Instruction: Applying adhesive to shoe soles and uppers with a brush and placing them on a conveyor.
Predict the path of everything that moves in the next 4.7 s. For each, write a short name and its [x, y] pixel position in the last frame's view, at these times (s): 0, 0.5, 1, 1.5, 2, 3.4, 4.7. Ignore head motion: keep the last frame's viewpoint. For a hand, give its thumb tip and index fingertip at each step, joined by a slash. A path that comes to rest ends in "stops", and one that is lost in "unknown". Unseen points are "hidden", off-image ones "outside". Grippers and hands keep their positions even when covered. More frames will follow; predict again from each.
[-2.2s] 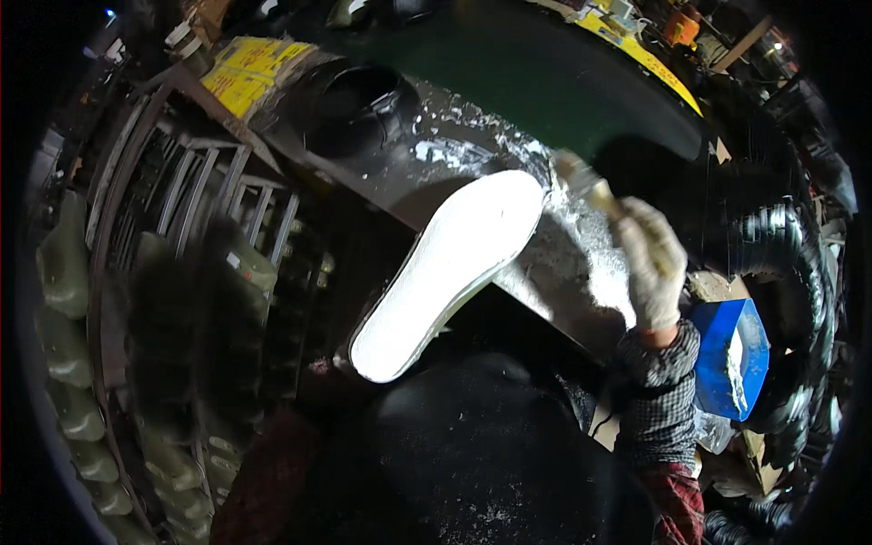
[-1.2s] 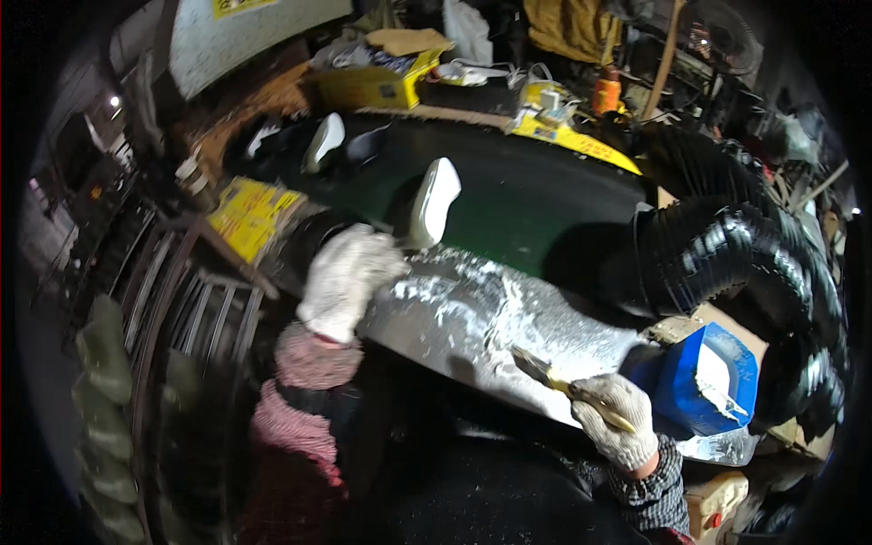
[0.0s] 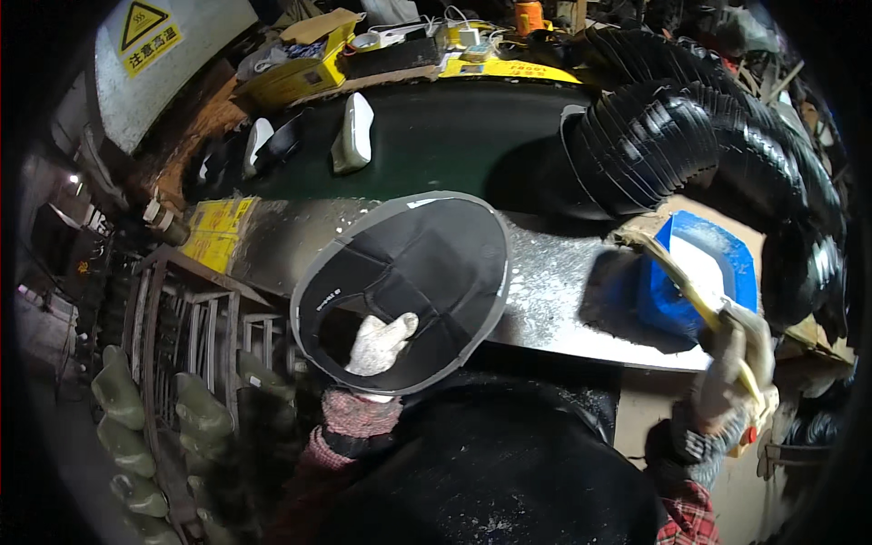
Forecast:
wooden glue brush: [681, 283] [536, 255] [455, 360] [583, 252] [513, 227] [494, 294] [691, 290]
black shoe upper: [406, 286] [382, 296] [417, 255] [400, 287] [416, 308] [329, 144] [329, 144]
green shoe last with white sole: [266, 386] [266, 386] [266, 386] [266, 386] [266, 386] [266, 386] [403, 334]
left hand: [414, 317]/[419, 295] [398, 306]/[410, 305] [394, 280]/[400, 294] [400, 309]/[405, 286] [435, 319]/[437, 280] [264, 369]/[270, 366] [347, 365]/[407, 374]
right hand: [734, 321]/[726, 307] [559, 243]/[550, 248] [478, 340]/[460, 361] [611, 271]/[601, 252] [515, 261]/[516, 225] [516, 310]/[523, 289] [740, 298]/[729, 293]

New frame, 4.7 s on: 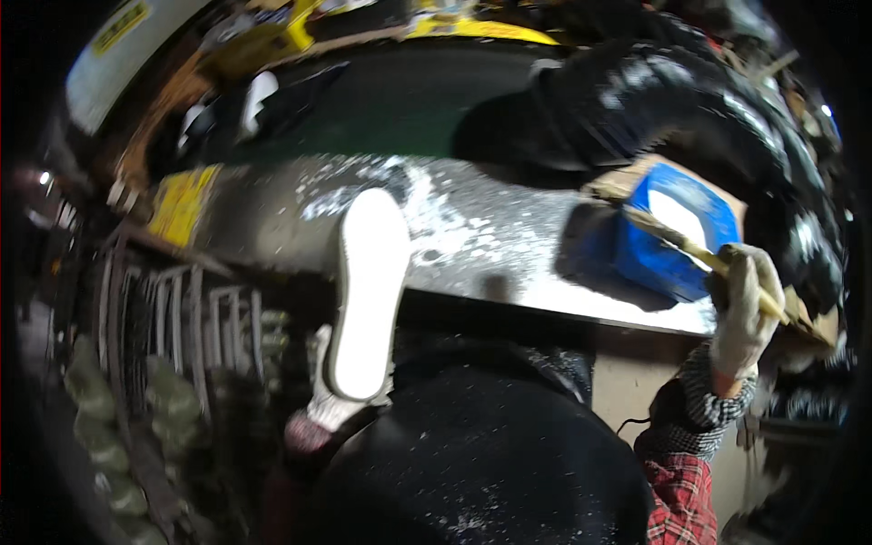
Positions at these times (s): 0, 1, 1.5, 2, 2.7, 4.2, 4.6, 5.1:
wooden glue brush: [674, 238] [376, 248] [386, 350] [393, 277] [799, 123] [327, 119] [498, 194] [587, 225]
green shoe last with white sole: [368, 293] [386, 289] [381, 293] [358, 296] [282, 96] stops
stack of black shoe uppers: [620, 106] [620, 106] [620, 106] [620, 106] [600, 104] [195, 199] [207, 186] [224, 155]
left hand: [312, 330]/[374, 336] [323, 310]/[363, 303] [316, 323]/[358, 312] [286, 321]/[322, 303] [474, 110]/[513, 124] [203, 128]/[204, 110] [206, 109]/[211, 101] [346, 188]/[318, 192]
right hand: [728, 247]/[715, 243] [383, 231]/[391, 249] [423, 349]/[405, 325] [416, 315]/[409, 298] [783, 172]/[783, 140] [308, 149]/[303, 124] [489, 258]/[492, 247] [567, 284]/[566, 269]

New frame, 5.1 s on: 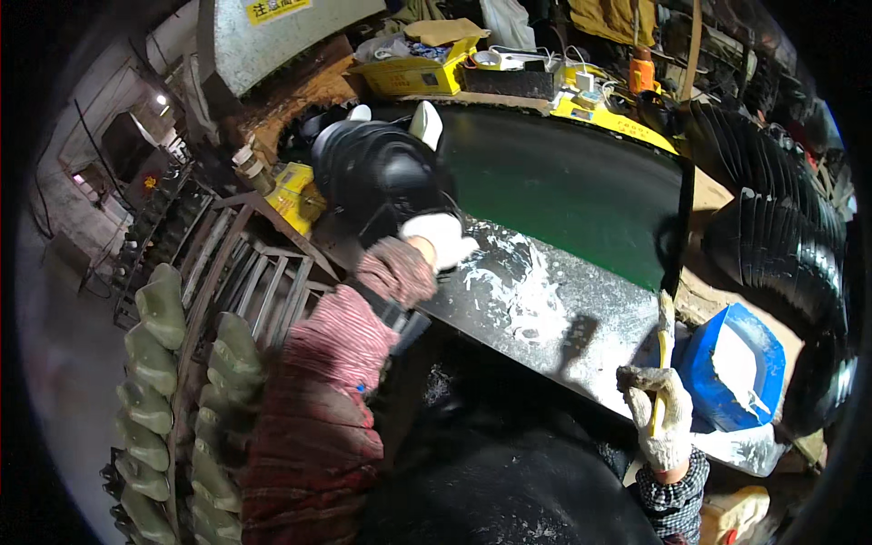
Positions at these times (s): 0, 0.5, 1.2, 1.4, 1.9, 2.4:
wooden glue brush: [665, 347] [557, 208] [461, 182] [485, 181] [433, 173] [428, 175]
stack of black shoe uppers: [381, 177] [385, 180] [372, 191] [382, 190] [348, 202] [342, 209]
left hand: [477, 244]/[449, 237] [487, 251]/[467, 241] [326, 184]/[334, 181] [359, 166]/[369, 164] [329, 232]/[302, 236] [314, 230]/[324, 228]
right hand: [633, 392]/[636, 379] [528, 238]/[532, 214] [440, 219]/[452, 196] [482, 215]/[480, 200] [419, 225]/[429, 203] [417, 223]/[423, 202]

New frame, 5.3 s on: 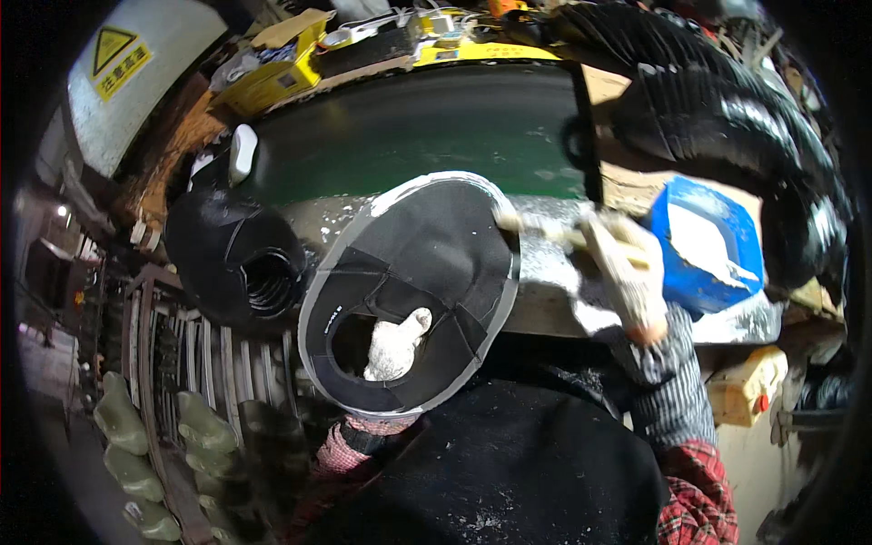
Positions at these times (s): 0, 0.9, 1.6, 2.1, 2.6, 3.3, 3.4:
wooden glue brush: [561, 234] [592, 289] [558, 310] [577, 277] [499, 301] [706, 204] [773, 199]
black shoe upper: [409, 293] [437, 242] [370, 248] [290, 144] stops
green shoe last with white sole: [134, 470] [134, 470] [134, 470] [134, 470] [134, 470] [123, 411] [187, 339]
left hand: [440, 327]/[452, 309] [395, 268]/[409, 250] [384, 264]/[391, 243] [333, 182]/[351, 176] [140, 521]/[127, 521] [165, 453]/[156, 455] [197, 433]/[200, 393]
right hand: [579, 247]/[578, 229] [604, 316]/[594, 300] [574, 345]/[568, 313] [596, 302]/[603, 288] [540, 306]/[533, 285] [727, 263]/[717, 245] [789, 229]/[783, 213]

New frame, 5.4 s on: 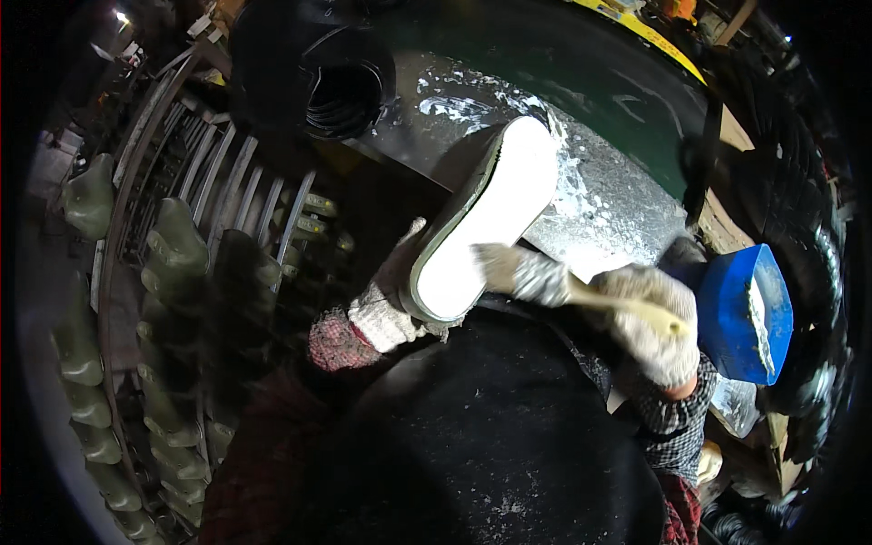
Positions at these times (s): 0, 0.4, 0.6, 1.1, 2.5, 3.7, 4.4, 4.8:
wooden glue brush: [579, 293] [606, 147] [555, 201] [598, 264] [648, 183] [674, 256] [636, 277] [592, 250]
green shoe last with white sole: [484, 221] [469, 224] [459, 221] outside stops
black shoe upper: hidden hidden hidden hidden [533, 199] [567, 155] [505, 6] [505, 6]
left hand: [417, 217]/[472, 229] [401, 230]/[451, 242] [396, 230]/[445, 237] [427, 81]/[442, 60] [509, 226]/[528, 208] [499, 155]/[519, 132] [529, 70]/[528, 77] [75, 179]/[56, 225]
right hand: [631, 287]/[597, 279] [620, 183]/[619, 164] [568, 260]/[563, 228] [608, 312]/[614, 289] [693, 230]/[702, 202] [701, 284]/[703, 274] [645, 303]/[653, 287] [622, 276]/[623, 258]

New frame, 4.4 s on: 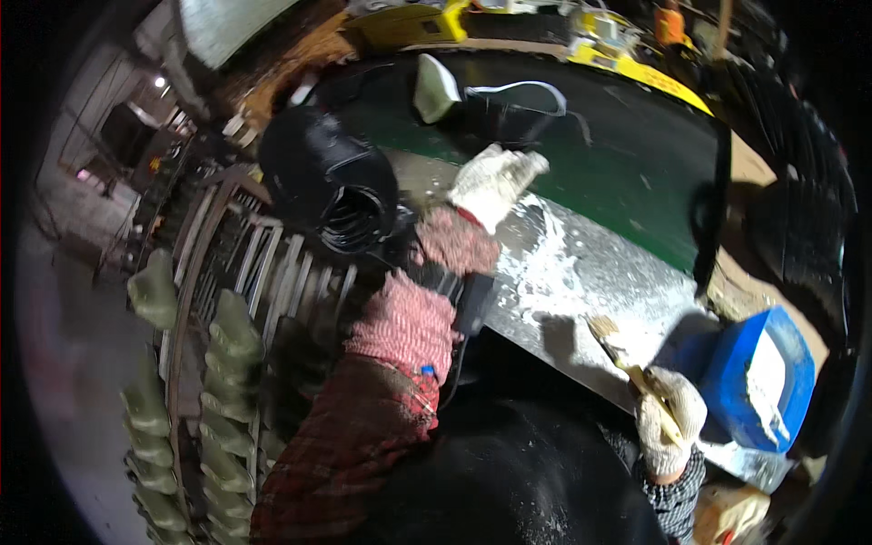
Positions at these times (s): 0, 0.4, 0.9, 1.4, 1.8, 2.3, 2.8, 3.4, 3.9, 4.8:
wooden glue brush: [632, 371] [589, 348] [669, 367] [790, 415] [581, 362] [603, 256] [487, 430] [581, 302] [548, 340] [661, 379]
green shoe last with white sole: [154, 289] [154, 289] [163, 247] [518, 303] [481, 318] [505, 326] [508, 315] [491, 330] [500, 208] [494, 111]
left hand: [525, 168]/[529, 171] [142, 280]/[126, 305] [168, 305]/[187, 267] [435, 316]/[497, 333] [431, 331]/[479, 346] [441, 334]/[487, 368] [446, 329]/[483, 330] [426, 341]/[465, 349] [453, 226]/[483, 229] [332, 189]/[311, 160]
right hand: [639, 396]/[650, 378] [614, 373]/[622, 352] [698, 406]/[704, 386] [813, 415]/[804, 420] [632, 380]/[629, 360] [609, 280]/[607, 271] [538, 422]/[525, 384] [596, 345]/[590, 314] [562, 384]/[564, 359] [675, 413]/[683, 396]

